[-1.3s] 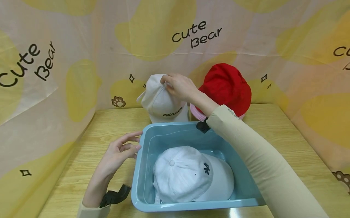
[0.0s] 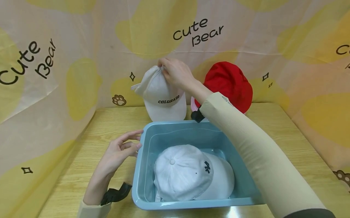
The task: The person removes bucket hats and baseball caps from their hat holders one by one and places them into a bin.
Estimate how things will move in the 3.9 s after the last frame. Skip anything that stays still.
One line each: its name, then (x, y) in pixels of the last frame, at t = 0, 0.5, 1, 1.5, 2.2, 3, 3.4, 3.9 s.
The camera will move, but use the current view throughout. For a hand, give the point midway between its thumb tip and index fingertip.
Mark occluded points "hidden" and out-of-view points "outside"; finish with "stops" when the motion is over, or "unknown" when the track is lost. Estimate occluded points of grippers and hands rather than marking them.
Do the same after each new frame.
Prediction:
white baseball cap with COLORADO lettering: (163, 93) (163, 90) (162, 88) (162, 89) (167, 90) (168, 89) (171, 88) (173, 87)
right hand: (159, 68) (161, 62) (159, 61) (160, 60) (167, 60) (175, 58) (177, 55) (181, 56)

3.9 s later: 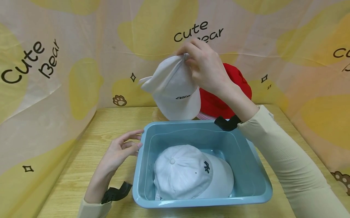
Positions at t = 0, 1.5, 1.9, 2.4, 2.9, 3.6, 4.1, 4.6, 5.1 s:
white baseball cap with COLORADO lettering: (173, 88) (186, 97) (188, 104) (192, 110) (201, 116) (211, 125) (218, 134) (222, 141) (224, 151)
right hand: (181, 57) (197, 57) (202, 63) (210, 73) (223, 82) (232, 93) (238, 104) (241, 115) (239, 127)

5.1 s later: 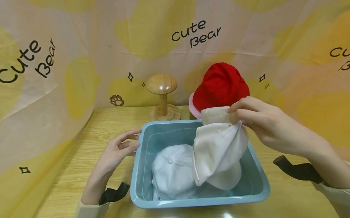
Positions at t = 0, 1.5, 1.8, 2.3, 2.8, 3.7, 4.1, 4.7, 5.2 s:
white baseball cap with COLORADO lettering: (219, 150) (223, 158) (221, 161) (210, 168) (198, 172) (194, 171) (192, 172) (190, 173) (190, 174)
right hand: (234, 126) (244, 141) (241, 143) (219, 147) (187, 150) (194, 158) (189, 161) (183, 164) (179, 166)

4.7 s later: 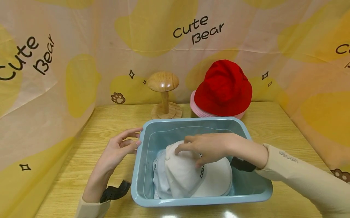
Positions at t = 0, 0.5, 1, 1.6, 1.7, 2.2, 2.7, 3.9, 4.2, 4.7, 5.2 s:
right hand: (185, 163) (181, 164) (176, 165) (174, 167) (174, 168) (174, 168) (175, 163) (185, 140) (186, 136) (190, 129) (194, 120)

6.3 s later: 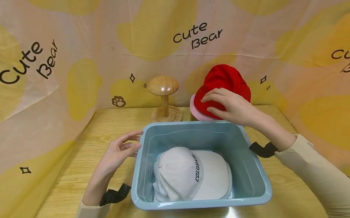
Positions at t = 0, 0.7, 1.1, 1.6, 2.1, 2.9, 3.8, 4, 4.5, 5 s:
right hand: (205, 108) (210, 98) (214, 91) (217, 83) (220, 77) (222, 70) (224, 71) (224, 71) (224, 74) (228, 72)

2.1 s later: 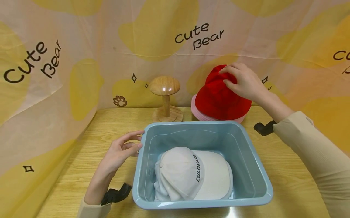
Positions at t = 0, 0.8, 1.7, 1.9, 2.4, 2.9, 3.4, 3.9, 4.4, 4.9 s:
right hand: (221, 77) (223, 71) (225, 71) (225, 71) (226, 74) (229, 73) (231, 70) (234, 64) (235, 58) (233, 58)

